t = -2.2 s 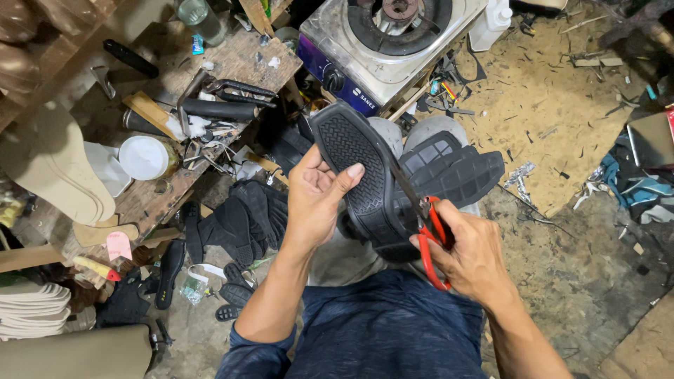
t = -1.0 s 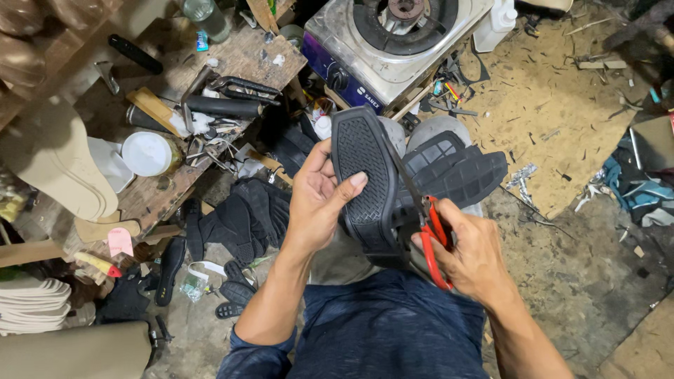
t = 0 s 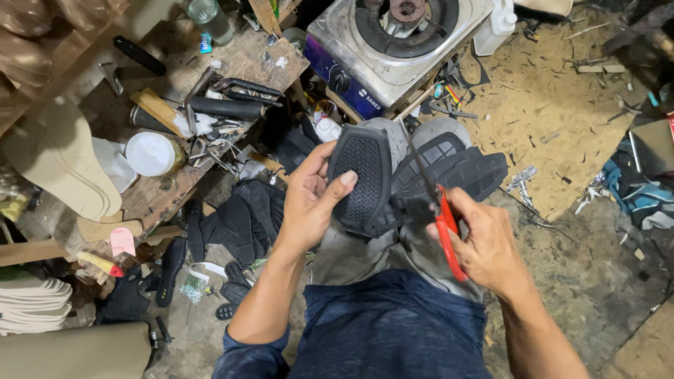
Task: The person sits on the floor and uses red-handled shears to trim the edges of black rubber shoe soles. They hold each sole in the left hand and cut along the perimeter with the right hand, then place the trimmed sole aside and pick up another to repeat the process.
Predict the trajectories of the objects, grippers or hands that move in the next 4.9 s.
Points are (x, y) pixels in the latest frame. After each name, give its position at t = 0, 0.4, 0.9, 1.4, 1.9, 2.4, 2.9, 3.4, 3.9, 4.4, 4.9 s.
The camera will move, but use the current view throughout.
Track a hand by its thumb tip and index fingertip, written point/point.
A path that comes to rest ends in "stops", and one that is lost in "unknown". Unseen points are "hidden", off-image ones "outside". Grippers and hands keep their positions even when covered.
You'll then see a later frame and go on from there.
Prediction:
red-handled shears: (435, 200) (421, 189) (421, 191) (433, 204) (446, 197) (436, 198) (412, 195) (414, 197) (420, 208) (411, 207) (416, 212)
black rubber shoe sole: (360, 181) (367, 194) (358, 193) (334, 195) (326, 187) (311, 139) (315, 151) (315, 142) (324, 146) (339, 155) (337, 152)
left hand: (354, 177)/(351, 143) (363, 184)/(364, 153) (357, 180)/(358, 149) (342, 181)/(357, 149) (329, 170)/(335, 148) (344, 149)/(331, 125) (349, 163)/(337, 144) (353, 164)/(340, 139) (344, 162)/(327, 120) (363, 173)/(341, 141) (356, 175)/(341, 139)
right hand: (426, 226)/(444, 212) (409, 221)/(444, 194) (412, 226)/(441, 195) (438, 239)/(457, 206) (450, 230)/(471, 206) (426, 227)/(431, 215) (397, 223)/(426, 188) (404, 231)/(431, 200) (414, 238)/(436, 218) (405, 234)/(426, 207) (410, 236)/(442, 227)

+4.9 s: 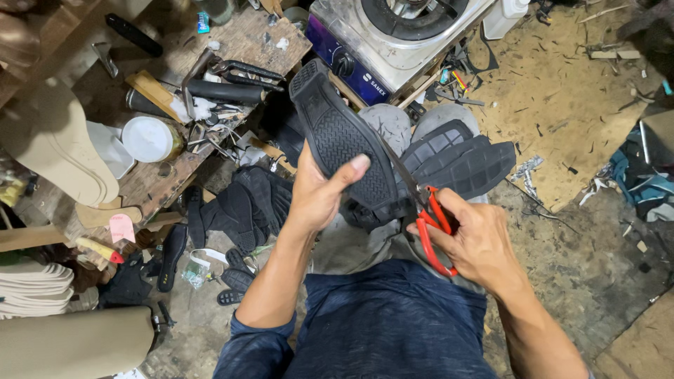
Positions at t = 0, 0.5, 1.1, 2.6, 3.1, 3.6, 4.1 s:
red-handled shears: (419, 201) (421, 203) (417, 205) (418, 188) (421, 192) (425, 183) (420, 208)
black rubber shoe sole: (339, 139) (345, 133) (352, 151) (379, 183) (379, 182) (384, 187) (356, 160)
left hand: (359, 163)/(343, 126) (375, 170)/(344, 106) (367, 164)/(349, 121) (381, 179)/(367, 131) (379, 177)/(368, 132) (382, 184)/(376, 140) (357, 157)/(331, 114)
right hand: (412, 226)/(446, 217) (417, 231)/(439, 214) (412, 227)/(434, 214) (414, 214)/(431, 196) (417, 218)/(439, 200) (420, 206)/(444, 193) (417, 232)/(433, 214)

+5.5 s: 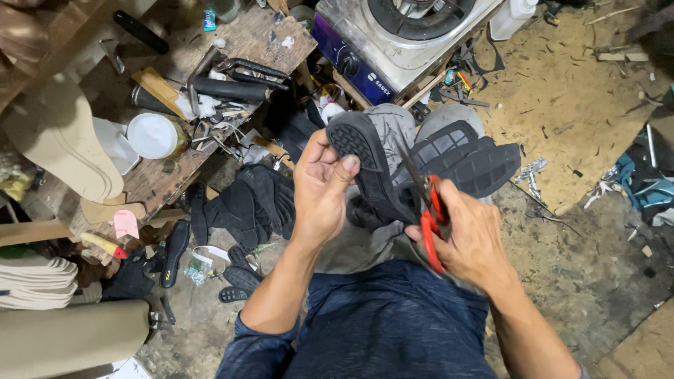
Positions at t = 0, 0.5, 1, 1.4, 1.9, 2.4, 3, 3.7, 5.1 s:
red-handled shears: (425, 196) (412, 177) (428, 192) (433, 196) (444, 190) (447, 199) (455, 183) (421, 189) (417, 214)
black rubber shoe sole: (374, 174) (377, 182) (348, 170) (340, 174) (336, 172) (315, 158) (299, 108) (329, 137) (327, 122)
left hand: (355, 158)/(348, 136) (367, 169)/(363, 147) (347, 160)/(351, 131) (341, 168)/(357, 135) (338, 164)/(357, 136) (337, 177)/(363, 149) (349, 150)/(339, 117) (342, 149)/(344, 137) (336, 144)/(329, 118)
right hand: (408, 230)/(433, 194) (393, 221)/(428, 172) (410, 237)/(447, 203) (418, 238)/(455, 207) (435, 233)/(466, 194) (453, 240)/(482, 204) (439, 211)/(455, 201) (401, 226)/(439, 199) (416, 247)/(441, 226)

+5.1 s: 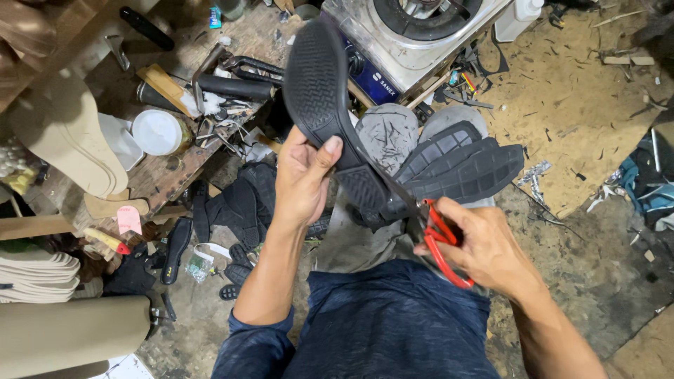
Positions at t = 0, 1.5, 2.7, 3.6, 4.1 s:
red-handled shears: (419, 215) (437, 215) (434, 179) (429, 193) (445, 182)
black rubber shoe sole: (331, 121) (359, 165) (339, 178) (333, 191) (324, 179)
left hand: (340, 143)/(333, 117) (326, 133)/(323, 113) (354, 166)/(361, 144) (355, 184)/(359, 160) (345, 167)/(346, 147)
right hand: (418, 248)/(444, 227) (418, 247)/(426, 229) (426, 219)/(458, 172) (433, 231)/(461, 196) (449, 216)/(476, 188)

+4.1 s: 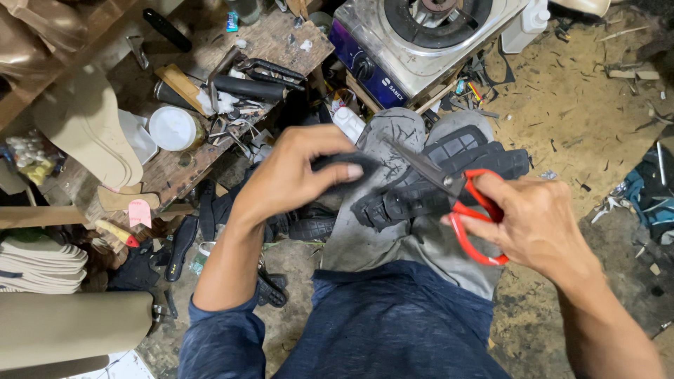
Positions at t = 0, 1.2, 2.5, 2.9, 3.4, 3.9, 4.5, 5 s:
red-handled shears: (451, 186) (407, 174) (421, 191) (418, 193) (436, 188) (433, 200) (412, 209) (414, 213)
black rubber shoe sole: (332, 179) (330, 146) (312, 131) (308, 128) (315, 122) (315, 136) (321, 135) (320, 135)
left hand: (352, 167)/(354, 148) (352, 160)/(349, 145) (342, 151)/(327, 126) (350, 150)/(333, 120) (353, 161)/(319, 109) (336, 160)/(314, 122) (347, 159)/(306, 109) (347, 161)/(311, 112)
right hand: (454, 220)/(481, 192) (387, 213)/(424, 172) (407, 218)/(433, 199) (411, 222)/(436, 206) (426, 210)/(444, 207) (425, 226)/(442, 208) (399, 240)/(424, 210) (401, 244)/(421, 216)

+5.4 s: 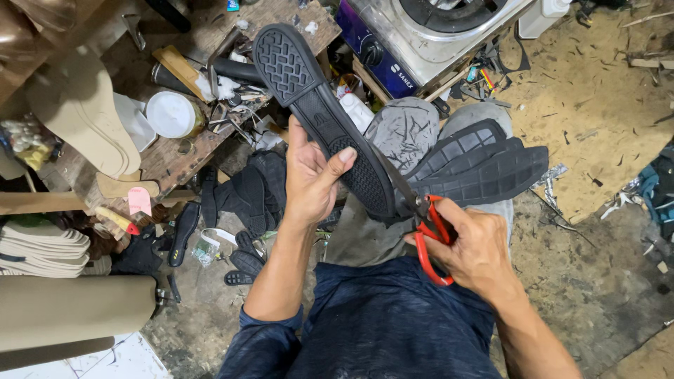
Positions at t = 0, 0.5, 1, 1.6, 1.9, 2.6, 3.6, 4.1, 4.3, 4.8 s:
red-handled shears: (420, 207) (444, 195) (422, 215) (419, 216) (417, 218) (419, 216) (420, 212) (424, 210) (420, 213) (422, 207)
black rubber shoe sole: (326, 122) (330, 123) (321, 116) (314, 118) (315, 120) (319, 120) (330, 123) (354, 152) (357, 159) (369, 170)
left hand: (352, 152)/(319, 99) (351, 148)/(318, 98) (339, 133)/(305, 93) (328, 131)/(288, 88) (330, 134)/(290, 91) (343, 141)/(303, 93) (356, 152)/(325, 103) (354, 150)/(328, 107) (356, 151)/(324, 102) (365, 160)/(337, 108)
right hand: (406, 238)/(430, 212) (429, 219)/(445, 216) (408, 243)/(431, 221) (404, 245)/(430, 216) (402, 243)/(430, 223) (405, 245)/(432, 225) (410, 242)/(433, 221) (415, 235)/(435, 219) (413, 239)/(434, 218) (416, 231)/(436, 220)

